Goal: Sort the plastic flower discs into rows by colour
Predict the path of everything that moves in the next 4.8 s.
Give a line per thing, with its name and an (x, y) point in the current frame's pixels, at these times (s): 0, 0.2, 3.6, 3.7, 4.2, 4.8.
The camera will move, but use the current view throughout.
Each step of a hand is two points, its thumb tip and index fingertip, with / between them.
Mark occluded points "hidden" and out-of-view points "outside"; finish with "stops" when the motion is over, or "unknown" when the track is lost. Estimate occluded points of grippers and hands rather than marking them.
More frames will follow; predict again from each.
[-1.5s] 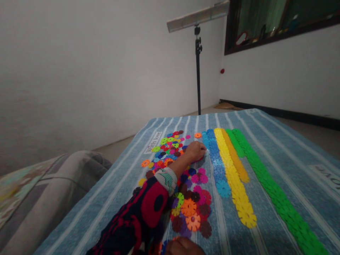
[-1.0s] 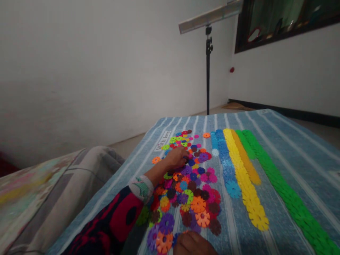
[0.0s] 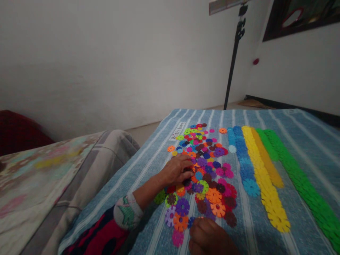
left hand: (193, 175)/(193, 170) (197, 182)/(201, 177) (228, 147)/(233, 147) (227, 148)/(232, 146) (225, 150)/(226, 149) (200, 149)/(202, 150)

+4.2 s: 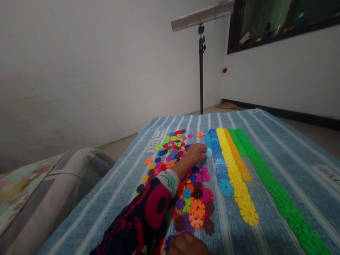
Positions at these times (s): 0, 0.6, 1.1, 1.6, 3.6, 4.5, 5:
left hand: (204, 156)/(205, 154) (179, 159)/(182, 160) (158, 186)/(158, 187) (158, 192)/(155, 192) (205, 155)/(207, 153) (201, 157)/(200, 156) (197, 158)/(197, 159)

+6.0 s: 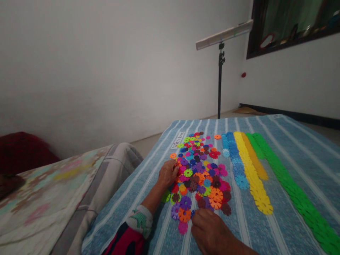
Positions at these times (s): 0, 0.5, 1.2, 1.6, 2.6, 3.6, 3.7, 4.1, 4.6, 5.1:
left hand: (177, 168)/(179, 165) (175, 175)/(176, 172) (180, 177)/(183, 173) (189, 184)/(190, 175) (178, 192)/(180, 191) (168, 197)/(171, 193) (168, 198)/(170, 194) (173, 189)/(169, 187) (205, 183)/(208, 180) (202, 184)/(206, 183)
right hand: (194, 227)/(195, 237) (197, 231)/(196, 239) (198, 231)/(195, 236) (199, 232)/(194, 234) (198, 231)/(196, 237) (196, 228)/(196, 235) stops

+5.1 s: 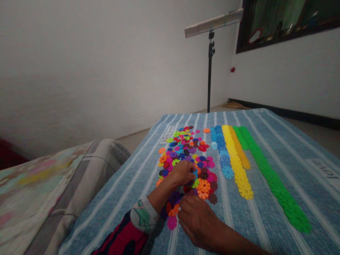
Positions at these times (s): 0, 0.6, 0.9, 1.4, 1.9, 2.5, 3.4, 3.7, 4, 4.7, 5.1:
small sky-blue flower disc: (195, 173) hidden hidden hidden hidden hidden (196, 171) (194, 169) (198, 158) (213, 148) (214, 149)
left hand: (191, 177)/(194, 177) (201, 155)/(206, 154) (208, 148)/(212, 146) (208, 149)/(211, 148) (207, 146)/(210, 144) (208, 149)/(211, 148) (195, 172)/(196, 172) (191, 176)/(193, 174) (198, 162)/(196, 162) (210, 149)/(213, 148) (212, 154)/(211, 150)
right hand: (182, 221)/(182, 224) (177, 219)/(179, 219) (173, 218)/(179, 219) (172, 217)/(175, 216) (171, 217)/(176, 217) (175, 217)/(176, 216) (182, 222)/(181, 223) (181, 222)/(181, 222) (177, 220)/(180, 220) (174, 217)/(178, 219) (173, 218)/(178, 218)

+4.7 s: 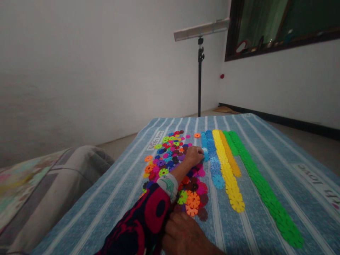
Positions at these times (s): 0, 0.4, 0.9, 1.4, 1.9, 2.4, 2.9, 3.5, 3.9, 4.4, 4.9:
small sky-blue flower disc: hidden hidden hidden (163, 189) (163, 189) hidden hidden (160, 197) (161, 197) (187, 171) (211, 159)
left hand: (201, 157)/(204, 156) (203, 161)/(202, 157) (203, 162)/(204, 159) (166, 162)/(166, 165) (149, 162)/(151, 163) (150, 162)/(152, 162) (152, 164)/(154, 165) stops
right hand: (159, 242)/(164, 243) (158, 244)/(163, 243) (159, 243)/(164, 243) (167, 247)/(166, 248) (189, 209)/(193, 191) (180, 205)/(181, 193) (168, 198)/(169, 197) (166, 197)/(166, 199) (164, 203)/(164, 205) (190, 168)/(189, 171) (212, 156)/(212, 158)

